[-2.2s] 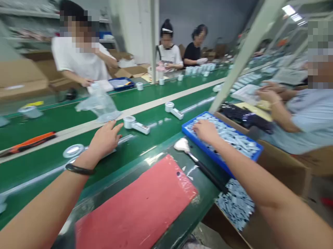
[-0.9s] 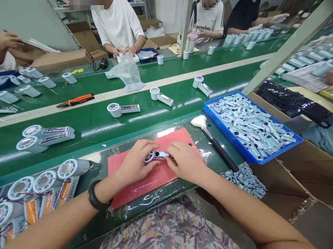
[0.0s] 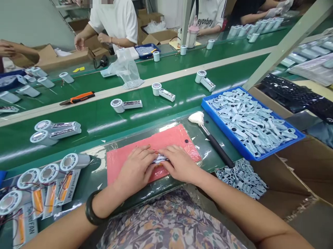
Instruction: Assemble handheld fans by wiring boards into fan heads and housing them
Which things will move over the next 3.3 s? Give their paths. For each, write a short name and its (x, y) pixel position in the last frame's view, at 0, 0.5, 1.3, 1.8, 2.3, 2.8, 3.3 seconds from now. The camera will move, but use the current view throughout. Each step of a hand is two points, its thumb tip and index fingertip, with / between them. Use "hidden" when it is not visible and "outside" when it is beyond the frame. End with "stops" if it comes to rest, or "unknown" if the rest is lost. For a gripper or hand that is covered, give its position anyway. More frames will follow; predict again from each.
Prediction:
light blue handheld fan: (156, 158) (158, 160) (150, 151) (152, 80) (159, 93) stops
light blue handheld fan: (125, 105) (125, 105) (125, 105) (129, 104) (146, 124) (169, 152) (164, 150)
light blue handle cover with black button: (160, 158) (162, 159) (158, 152) (155, 88) (161, 99) stops
light blue handle cover with black button: hidden hidden hidden hidden hidden (232, 110) (169, 150)
left hand: (154, 164)/(159, 159) (154, 161)/(159, 159) (146, 131)/(152, 127) (129, 105)/(127, 106) unknown
right hand: (161, 163)/(156, 155) (161, 162)/(156, 155) (164, 158)/(159, 150) (155, 101)/(160, 99) (223, 102)/(222, 99) (221, 115)/(217, 116) (173, 153)/(171, 153)

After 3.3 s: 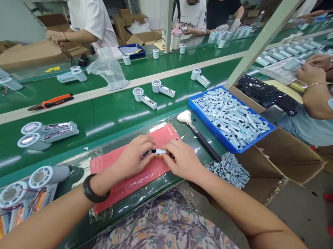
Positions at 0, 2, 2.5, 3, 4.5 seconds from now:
light blue handheld fan: (154, 152) (138, 102) stops
light blue handheld fan: (47, 128) (14, 140) (43, 137) (105, 142) (146, 171)
light blue handheld fan: (45, 138) (45, 138) (71, 139) (47, 124) (47, 124)
left hand: (155, 153)/(157, 152) (81, 126)/(85, 122) (70, 140)/(68, 134) (107, 144)/(106, 143) (143, 173)/(146, 167)

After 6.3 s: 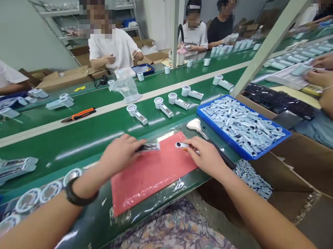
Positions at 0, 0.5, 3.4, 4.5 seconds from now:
light blue handheld fan: (142, 147) (151, 163) (135, 115) (135, 115)
light blue handheld fan: (18, 163) (18, 163) (36, 150) (147, 164)
light blue handle cover with black button: (182, 145) (156, 162) hidden hidden
light blue handle cover with black button: hidden hidden (196, 107) (154, 162)
left hand: (138, 151)/(143, 144) (154, 167)/(156, 162) (47, 155)/(50, 152) (151, 163)/(154, 164)
right hand: (185, 147)/(180, 146) (161, 164)/(160, 163) (191, 109)/(193, 114) (158, 161)/(157, 163)

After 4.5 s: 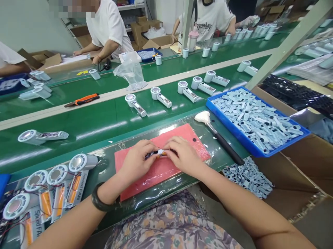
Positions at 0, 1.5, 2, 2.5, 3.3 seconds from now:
light blue handheld fan: (155, 154) hidden (117, 107) stops
light blue handheld fan: (42, 136) hidden hidden (114, 139) (153, 158)
light blue handle cover with black button: hidden (219, 110) (215, 99) (182, 141) (158, 156)
right hand: (165, 151)/(163, 153) (219, 113)/(215, 111) (215, 101)/(213, 100) (184, 141)/(181, 141) (162, 158)/(161, 157)

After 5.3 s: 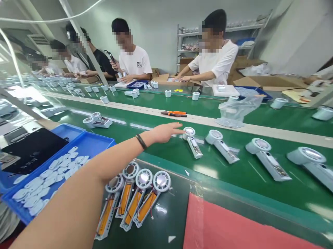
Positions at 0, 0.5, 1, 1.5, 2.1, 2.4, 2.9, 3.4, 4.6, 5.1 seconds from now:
light blue handheld fan: hidden hidden hidden (214, 207) (205, 209) (209, 210) (211, 212) (204, 219) (188, 134) (188, 134)
light blue handheld fan: hidden hidden hidden hidden (117, 122) (117, 122) (117, 122) (117, 122) (117, 122) (145, 138)

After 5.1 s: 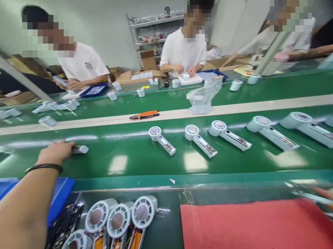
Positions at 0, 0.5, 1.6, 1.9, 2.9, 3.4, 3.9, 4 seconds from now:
light blue handheld fan: (115, 159) (175, 174) (243, 244) outside (159, 151) (156, 159) stops
light blue handle cover with black button: hidden (296, 220) outside outside hidden hidden hidden hidden

